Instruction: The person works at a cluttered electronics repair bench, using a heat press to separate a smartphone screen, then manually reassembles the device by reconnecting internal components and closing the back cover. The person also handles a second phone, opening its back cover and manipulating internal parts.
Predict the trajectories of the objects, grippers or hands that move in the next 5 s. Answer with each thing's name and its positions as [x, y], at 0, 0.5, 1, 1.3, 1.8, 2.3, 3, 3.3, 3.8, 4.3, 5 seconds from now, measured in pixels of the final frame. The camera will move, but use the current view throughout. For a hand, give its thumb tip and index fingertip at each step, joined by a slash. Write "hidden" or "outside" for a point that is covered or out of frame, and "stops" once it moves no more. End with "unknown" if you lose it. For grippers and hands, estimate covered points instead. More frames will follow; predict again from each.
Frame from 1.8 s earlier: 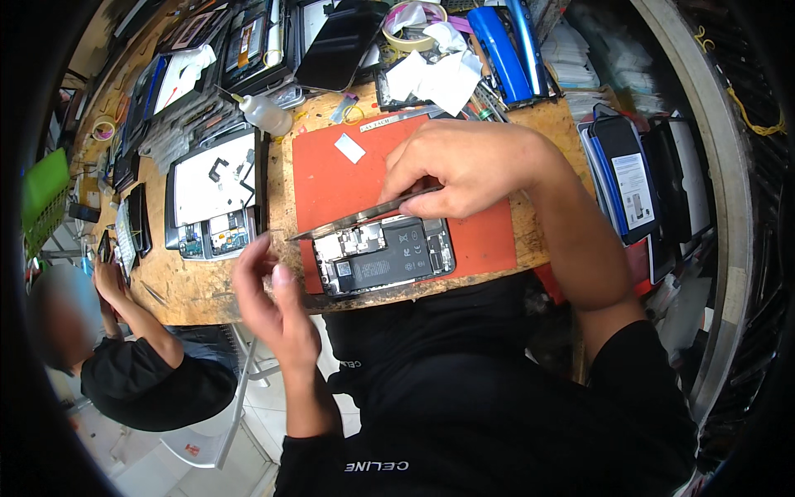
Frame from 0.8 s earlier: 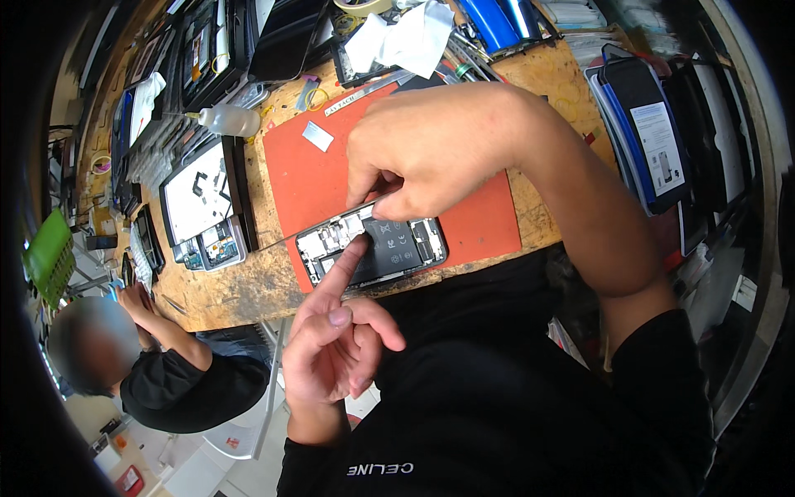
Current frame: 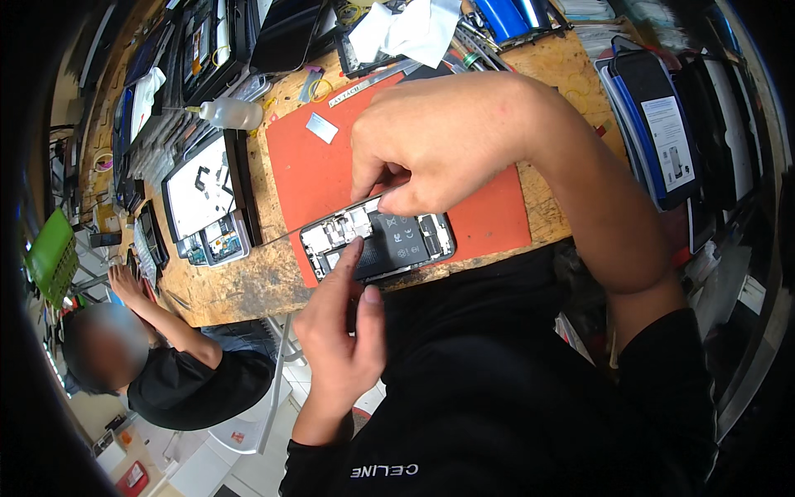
left hand: [365, 287]/[355, 236] [380, 265]/[372, 226] [375, 274]/[367, 231] [380, 272]/[369, 230] [379, 276]/[367, 236] [382, 273]/[367, 234] [384, 269]/[367, 231] [381, 272]/[369, 234] [384, 264]/[378, 231] [325, 286]/[260, 244] [354, 282]/[330, 181]
right hand: [395, 195]/[390, 202] [405, 197]/[401, 194] [406, 196]/[402, 194] [406, 195]/[404, 192] [405, 194]/[391, 197] [408, 193]/[404, 191] [403, 196]/[393, 195] [412, 197]/[386, 194] [417, 205]/[386, 196] [436, 226]/[371, 198] [439, 239]/[358, 189]

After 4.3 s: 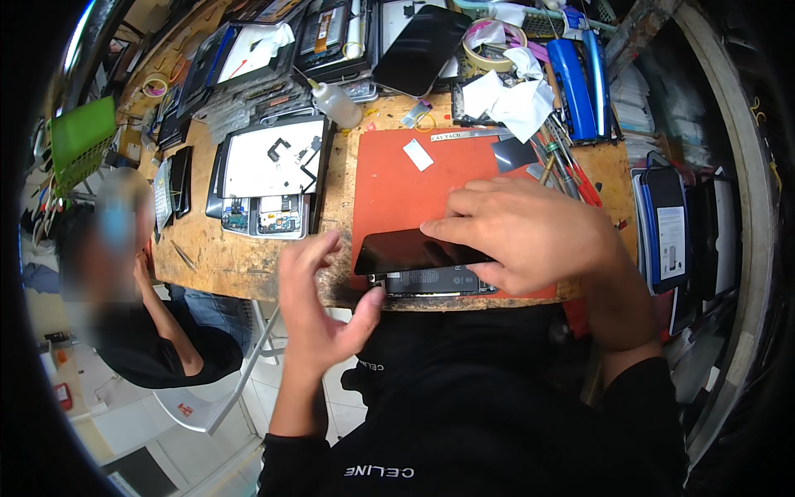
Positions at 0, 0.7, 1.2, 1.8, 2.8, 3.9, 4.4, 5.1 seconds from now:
black smartphone with loose screen: [422, 258] [434, 261] [445, 256] [445, 255] hidden [438, 257] stops
left hand: [373, 290]/[330, 233] [388, 296]/[408, 201] [394, 295]/[406, 200] [396, 296]/[405, 198] unknown
right hand: [483, 266]/[438, 228] [480, 278]/[431, 217] [469, 151]/[458, 124] [466, 161]/[461, 144] [470, 169]/[468, 151] [454, 171]/[459, 160] [456, 227]/[452, 158] [465, 166]/[466, 157]

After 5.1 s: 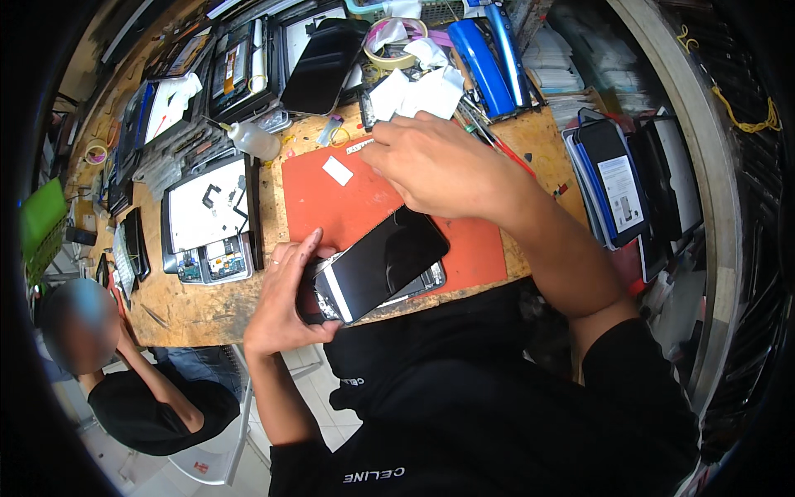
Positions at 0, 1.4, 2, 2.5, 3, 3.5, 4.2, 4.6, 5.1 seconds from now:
left hand: [330, 322]/[319, 229] [338, 322]/[323, 226] [342, 320]/[331, 226] [359, 314]/[338, 219] [372, 314]/[348, 224] [368, 314]/[348, 226] [366, 310]/[349, 224] [367, 308]/[349, 224] [363, 322]/[340, 231]
right hand: [387, 169]/[388, 161] [401, 173]/[392, 166] [393, 177]/[395, 169] [253, 24]/[222, 5] [194, 21]/[196, 17] [194, 18]/[193, 13] [202, 31]/[202, 27] [198, 31]/[200, 23] [372, 57]/[352, 36]

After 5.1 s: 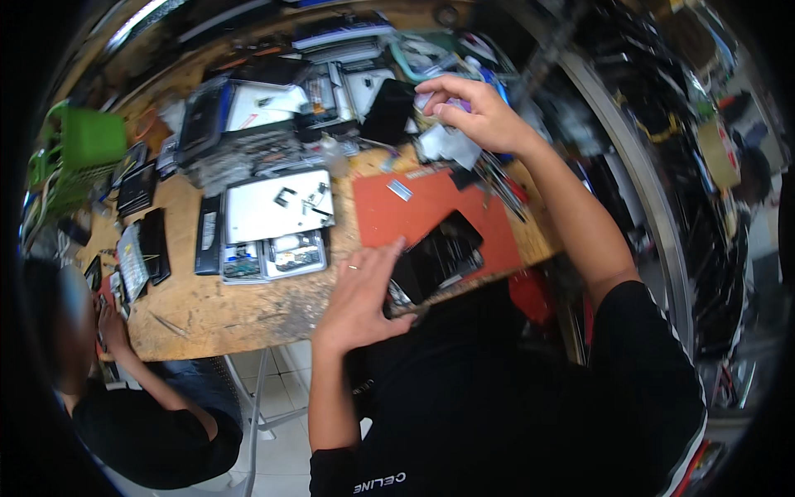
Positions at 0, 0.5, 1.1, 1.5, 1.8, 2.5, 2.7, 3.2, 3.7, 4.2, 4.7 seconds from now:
black smartphone with loose screen: [436, 258] [437, 257] [433, 265] [439, 256] [441, 255] [441, 255] [438, 254] [430, 235] [374, 259] [218, 290] [139, 274]
left hand: [409, 317]/[398, 237] [420, 298]/[405, 221] [429, 293]/[414, 230] [436, 279]/[415, 227] [437, 279]/[418, 228] [431, 286]/[425, 222] [428, 286]/[423, 210] [428, 259]/[386, 173] [386, 263]/[333, 229] [178, 309]/[190, 266] [117, 304]/[121, 262]
right hand: [437, 112]/[420, 96] [463, 262]/[433, 203] [461, 280]/[428, 233] [465, 275]/[427, 230] [471, 271]/[431, 228] [471, 270]/[433, 225] [468, 271]/[427, 223] [466, 257]/[430, 202] [419, 289]/[376, 226] [245, 335]/[192, 260] [119, 203]/[124, 196]

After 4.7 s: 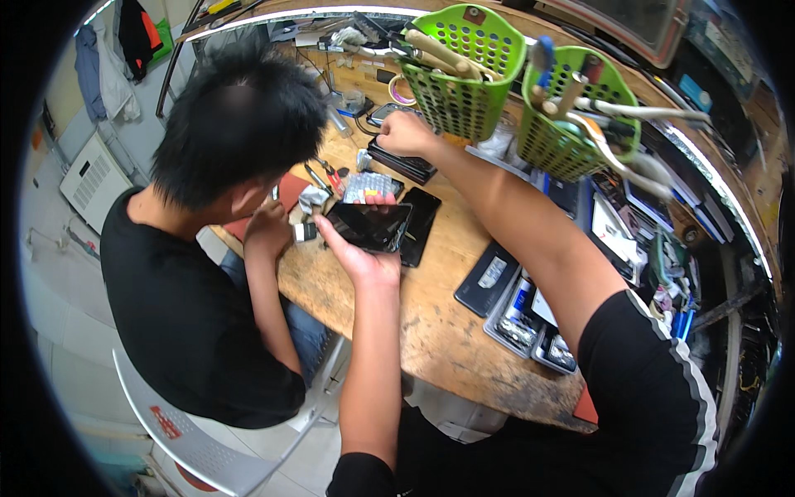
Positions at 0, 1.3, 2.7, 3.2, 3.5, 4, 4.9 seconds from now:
black smartphone with loose screen: [368, 226] hidden [314, 135] [320, 127] stops
black charging cable with blue plug: hidden hidden [354, 137] [358, 130] [351, 114] [345, 109] [349, 117]
left hand: [310, 219]/[357, 195] [298, 117]/[314, 108] [277, 123]/[296, 112] [275, 125]/[309, 119] [278, 125]/[310, 117] [278, 127]/[307, 113] [277, 122]/[306, 105]
right hand: [377, 141]/[381, 139] [368, 109]/[364, 102] [358, 120]/[347, 113] [382, 129]/[382, 125] [364, 102]/[365, 94] [352, 91]/[349, 88] [347, 117]/[351, 119]

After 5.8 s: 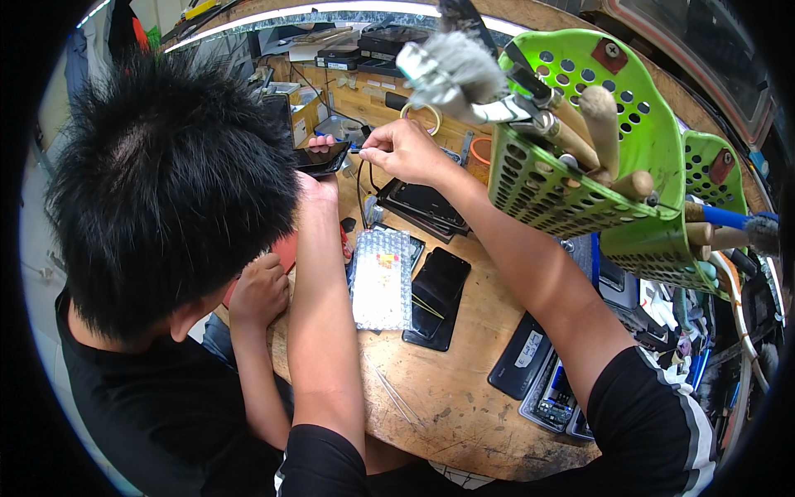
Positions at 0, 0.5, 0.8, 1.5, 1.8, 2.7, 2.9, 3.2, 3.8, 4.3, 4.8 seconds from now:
left hand: [285, 147]/[303, 137] [278, 148]/[306, 133] [283, 147]/[306, 136] [271, 139]/[314, 131] [270, 137]/[313, 129] [268, 133]/[312, 123] [270, 133]/[312, 124] stops

